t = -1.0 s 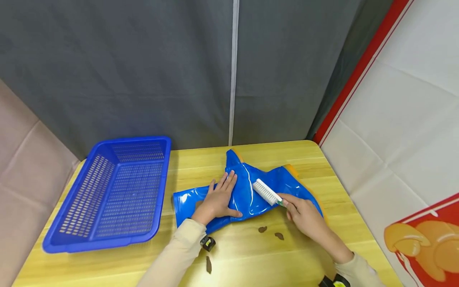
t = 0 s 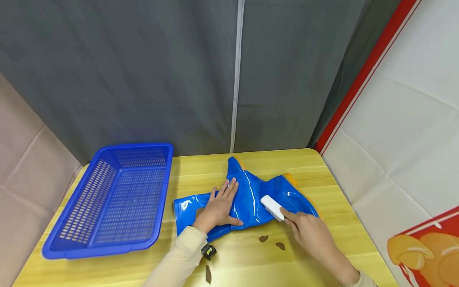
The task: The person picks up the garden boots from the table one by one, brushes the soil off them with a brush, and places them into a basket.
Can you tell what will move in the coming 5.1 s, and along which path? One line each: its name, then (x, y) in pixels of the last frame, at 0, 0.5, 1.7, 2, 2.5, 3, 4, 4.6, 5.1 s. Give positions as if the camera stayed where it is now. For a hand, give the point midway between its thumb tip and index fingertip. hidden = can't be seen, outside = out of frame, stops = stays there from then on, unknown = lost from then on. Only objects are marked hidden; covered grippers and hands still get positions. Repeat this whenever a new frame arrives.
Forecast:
white scrub brush with green handle: (275, 210) (265, 222) (282, 207) (282, 212) (282, 201) (282, 207) (278, 210) (268, 223) (271, 211)
right hand: (284, 218) (273, 230) (289, 210) (290, 217) (290, 201) (291, 209) (287, 213) (276, 226) (278, 217)

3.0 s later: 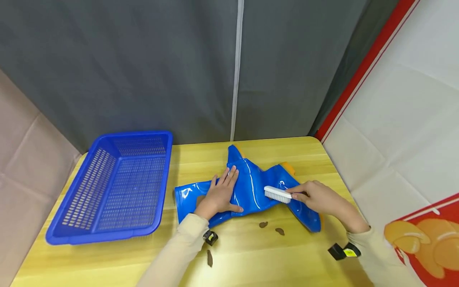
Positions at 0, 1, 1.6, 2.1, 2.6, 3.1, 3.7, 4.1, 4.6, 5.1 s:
blue rubber boot: (272, 186) (273, 186) (273, 186) (273, 185) (273, 186) (274, 185) (275, 184) (275, 184) (277, 181) (283, 175)
white scrub brush with green handle: (282, 195) (278, 198) (269, 209) (272, 198) (275, 212) (282, 221) (291, 196) (294, 195) (299, 191) (305, 182)
right hand: (290, 196) (287, 200) (277, 212) (279, 204) (283, 217) (292, 224) (301, 202) (303, 202) (308, 197) (315, 187)

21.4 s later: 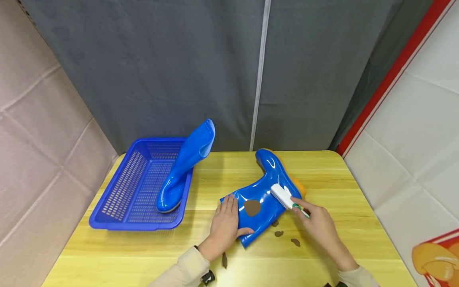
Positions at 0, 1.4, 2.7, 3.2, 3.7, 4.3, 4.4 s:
white scrub brush with green handle: (285, 199) (263, 202) (264, 201) (267, 210) (271, 208) (264, 209) (265, 210)
right hand: (294, 205) (267, 209) (269, 207) (271, 216) (278, 214) (268, 216) (269, 217)

